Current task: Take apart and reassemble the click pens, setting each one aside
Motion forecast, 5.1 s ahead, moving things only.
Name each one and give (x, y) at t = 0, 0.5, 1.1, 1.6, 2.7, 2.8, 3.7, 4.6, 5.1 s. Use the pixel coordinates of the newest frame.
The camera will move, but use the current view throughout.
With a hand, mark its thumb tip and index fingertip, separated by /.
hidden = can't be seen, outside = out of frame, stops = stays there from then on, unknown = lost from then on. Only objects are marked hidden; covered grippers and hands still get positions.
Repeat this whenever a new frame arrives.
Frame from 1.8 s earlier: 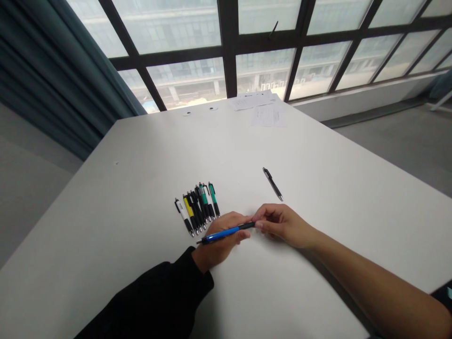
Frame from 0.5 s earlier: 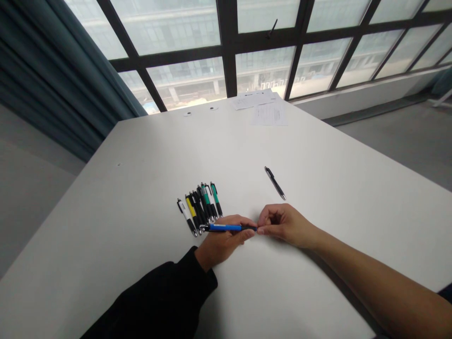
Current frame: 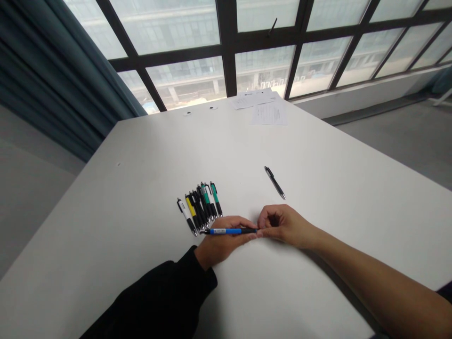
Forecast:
blue click pen barrel: (229, 231) (228, 230) (224, 230) (223, 228) (223, 229) (222, 228) (223, 231) (223, 230) (221, 225)
silver pen tip cone: (258, 232) (259, 231) (258, 227) (260, 218) hidden hidden hidden (262, 217) (262, 217)
left hand: (255, 237)/(255, 230) (257, 236)/(253, 231) (252, 233)/(249, 229) (251, 230)/(249, 228) (251, 231)/(249, 228) (250, 230)/(248, 226) (251, 234)/(250, 230) (252, 234)/(250, 228) (250, 226)/(245, 223)
right hand: (256, 235)/(263, 231) (256, 235)/(263, 232) (262, 231)/(261, 229) (265, 221)/(257, 220) (258, 231)/(255, 230) (258, 233)/(253, 226) (259, 227)/(255, 228) (266, 220)/(257, 213) (264, 225)/(265, 228)

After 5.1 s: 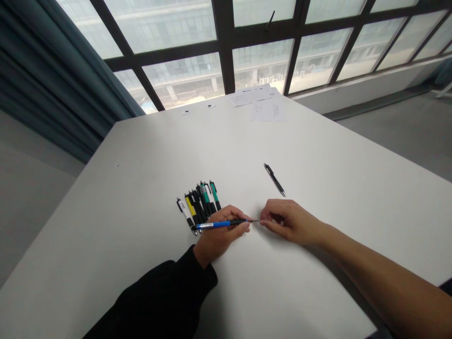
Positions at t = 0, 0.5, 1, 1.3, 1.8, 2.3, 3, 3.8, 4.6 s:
blue click pen barrel: (220, 224) (220, 223) (221, 225) (216, 223) (218, 223) (225, 229) (259, 225) (265, 222) (265, 223)
thin ink refill: (254, 221) (253, 221) (255, 223) (258, 217) (265, 225) (262, 222) hidden hidden hidden
left hand: (250, 224)/(244, 221) (248, 223)/(243, 221) (250, 228)/(247, 223) (246, 223)/(243, 219) (247, 224)/(244, 221) (253, 234)/(252, 224) (249, 227)/(245, 224) (250, 232)/(249, 225) (237, 228)/(222, 234)
right hand: (264, 223)/(265, 226) (269, 218)/(267, 218) (262, 229)/(265, 226) (273, 218)/(272, 221) (280, 222)/(279, 222) (267, 219)/(269, 220) (281, 223)/(284, 221) (285, 222)/(285, 217) (287, 223)/(286, 216)

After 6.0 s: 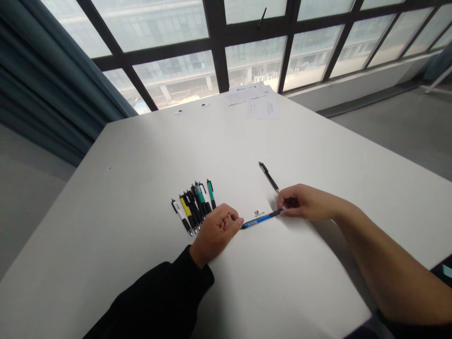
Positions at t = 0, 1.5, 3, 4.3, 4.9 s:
blue click pen barrel: (262, 218) (248, 237) stops
left hand: (239, 219)/(236, 223) (254, 244)/(254, 235) stops
right hand: (281, 217)/(283, 215) (291, 183)/(288, 184) (265, 214)/(268, 217) (271, 194)/(279, 206) (271, 197)/(281, 208)

